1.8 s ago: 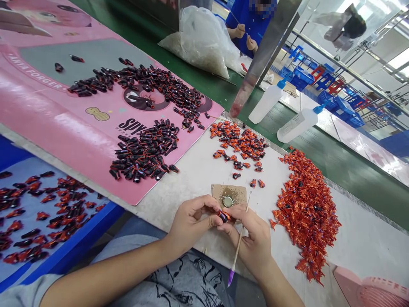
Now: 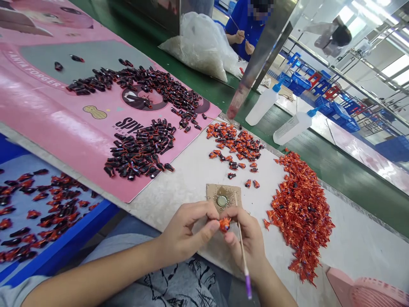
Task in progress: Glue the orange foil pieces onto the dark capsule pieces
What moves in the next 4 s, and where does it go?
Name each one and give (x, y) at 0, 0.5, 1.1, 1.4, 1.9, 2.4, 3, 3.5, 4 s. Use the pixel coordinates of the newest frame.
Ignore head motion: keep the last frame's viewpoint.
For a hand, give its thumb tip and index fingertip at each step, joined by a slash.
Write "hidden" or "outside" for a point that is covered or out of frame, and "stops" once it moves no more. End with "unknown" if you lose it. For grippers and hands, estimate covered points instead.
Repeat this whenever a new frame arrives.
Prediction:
thin wooden glue stick with purple end: (242, 247) (256, 256) (279, 233) (265, 232) (253, 210) (246, 209) (248, 212) (258, 228) (258, 225)
dark capsule with orange foil piece: (224, 224) (239, 237) hidden hidden hidden hidden hidden hidden hidden
dark capsule piece: hidden hidden hidden hidden (201, 188) (211, 205) (212, 204) (213, 208) (216, 210)
left hand: (223, 221)/(217, 236) (233, 237)/(232, 249) (199, 161)/(203, 162) (167, 166)/(176, 173) (201, 189)/(206, 185) (213, 207)/(216, 199) (216, 206)/(213, 196) (219, 209)/(213, 202) (220, 213)/(218, 204)
right hand: (225, 233)/(220, 225) (234, 243)/(231, 253) (285, 211)/(265, 193) (248, 204)/(238, 207) (235, 201)/(228, 206) (232, 201)/(228, 212) (233, 202)/(228, 214) (241, 218)/(226, 225) (238, 215)/(225, 223)

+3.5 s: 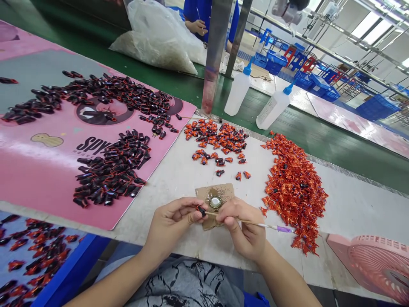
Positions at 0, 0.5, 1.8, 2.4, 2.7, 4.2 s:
thin wooden glue stick with purple end: (248, 222) (248, 218) (249, 219) (251, 223) (264, 220) (295, 217)
left hand: (208, 211)/(202, 204) (209, 214)/(207, 206) (207, 212)/(209, 205) (209, 213)/(213, 208) stops
right hand: (228, 217)/(216, 226) (226, 214)/(216, 224) (226, 215)/(215, 220) (226, 217)/(214, 221) (241, 212)/(226, 215) (288, 204)/(265, 195)

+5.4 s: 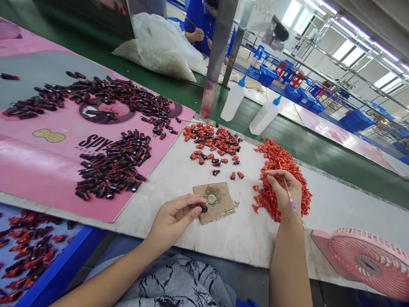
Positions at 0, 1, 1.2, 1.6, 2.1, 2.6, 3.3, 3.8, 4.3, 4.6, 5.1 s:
thin wooden glue stick with purple end: (289, 194) (249, 222) (252, 224) (257, 224) (243, 224) (241, 226) (239, 229) (244, 215) (260, 209) (253, 212) (240, 213)
dark capsule piece: (204, 207) (210, 213) (210, 211) (221, 211) (214, 211) (213, 217) (219, 218) (220, 188) (202, 169) stops
orange foil piece: hidden (220, 213) (222, 211) (229, 209) (220, 210) (217, 216) (224, 219) hidden hidden hidden hidden
left hand: (206, 209)/(206, 203) (214, 208)/(218, 205) (212, 206)/(218, 203) (223, 213)/(226, 205) (220, 208)/(224, 206) (217, 215)/(226, 217) (219, 217)/(220, 225) (213, 188)/(215, 194) (151, 170)/(163, 169) (139, 173)/(153, 174) (201, 210)/(199, 199)
right hand: (266, 176)/(267, 175) (220, 218)/(216, 217) (226, 217)/(223, 217) (233, 217)/(234, 210) (221, 216)/(219, 211) (218, 219)/(214, 219) (218, 224)/(213, 229) (228, 196)/(226, 194) (248, 188)/(244, 181) (236, 200)/(230, 208) (227, 203)/(223, 211)

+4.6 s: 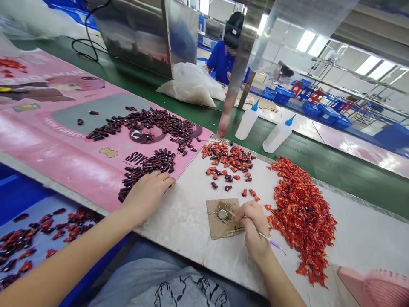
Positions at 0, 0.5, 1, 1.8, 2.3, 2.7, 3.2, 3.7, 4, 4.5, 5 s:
thin wooden glue stick with purple end: (261, 233) (247, 232) (247, 233) (246, 234) (249, 238) (257, 237) (252, 237) (253, 237) (275, 224) (262, 206) (255, 220)
dark capsule piece: hidden (201, 217) (211, 219) (212, 216) (215, 228) (216, 228) (216, 229) (216, 228) (216, 227) (215, 227) (219, 218)
orange foil piece: hidden (255, 198) (255, 198) (255, 198) (255, 198) (255, 198) (255, 198) (255, 198) (255, 198) (255, 197) (231, 211)
left hand: (162, 185)/(172, 187) (210, 224)/(209, 213) (212, 218)/(212, 211) (214, 216)/(212, 211) (220, 231)/(219, 227) (221, 230)/(220, 223) (221, 233)/(221, 224) (221, 230)/(221, 223) (220, 231)/(218, 222) (218, 230)/(215, 223) (224, 217)/(222, 215)
right hand: (243, 219)/(237, 226) (235, 221)/(231, 228) (236, 220)/(232, 228) (235, 223)/(230, 233) (236, 225)/(233, 242) (242, 226)/(239, 240) (239, 227)/(234, 239) (239, 226)/(234, 238) (268, 207)/(260, 201) (255, 197)/(252, 200) (233, 211)/(232, 211)

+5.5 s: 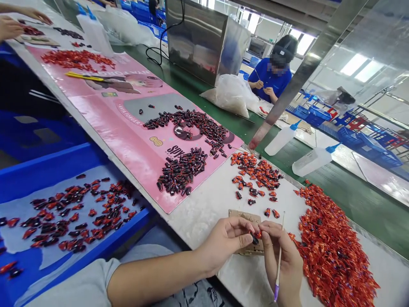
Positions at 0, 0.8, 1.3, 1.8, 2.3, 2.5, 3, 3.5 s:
thin wooden glue stick with purple end: (280, 256) (276, 278) (271, 275) (266, 272) (269, 269) (275, 274) (271, 278) (281, 292)
dark capsule piece: (254, 240) (253, 242) (251, 246) (249, 247) (252, 245) (256, 244) (257, 251) (254, 248)
orange foil piece: (259, 235) (255, 243) (253, 247) (250, 247) (252, 245) (255, 244) (258, 251) (251, 247)
left hand: (262, 239)/(254, 233) (261, 247)/(252, 237) (255, 240)/(257, 249) (249, 239)/(253, 246) (255, 232)/(247, 250) (257, 239)/(251, 248) (264, 255)/(250, 258) (257, 240)/(249, 252)
right hand: (263, 232)/(258, 230) (256, 250)/(253, 236) (253, 251)/(249, 240) (251, 248)/(246, 243) (250, 246)/(250, 235) (254, 255)/(254, 242) (258, 252)/(250, 262) (278, 273)/(253, 272)

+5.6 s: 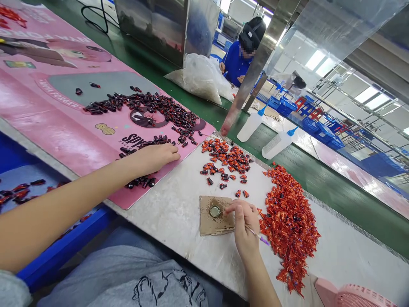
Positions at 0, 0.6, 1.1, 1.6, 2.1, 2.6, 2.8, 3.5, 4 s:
thin wooden glue stick with purple end: (246, 227) (241, 224) (238, 223) (241, 219) (239, 210) (241, 219) (239, 220) (243, 222) (242, 219)
dark capsule piece: hidden (195, 201) (197, 208) (198, 207) (199, 208) (202, 212) (202, 212) (203, 216) (204, 217)
left hand: (167, 156)/(178, 165) (201, 206)/(198, 201) (204, 208)/(205, 201) (204, 208)/(204, 202) (204, 209)/(204, 203) (207, 212)/(207, 206) (207, 213)/(207, 207) (209, 216)/(207, 211) (209, 220)/(208, 211)
right hand: (237, 205)/(224, 214) (230, 203)/(219, 219) (230, 204)/(218, 220) (223, 211)/(218, 215) (224, 207)/(220, 215) (225, 212)/(216, 216) (220, 213)/(212, 218) (224, 214)/(214, 222) (224, 213)/(215, 217)

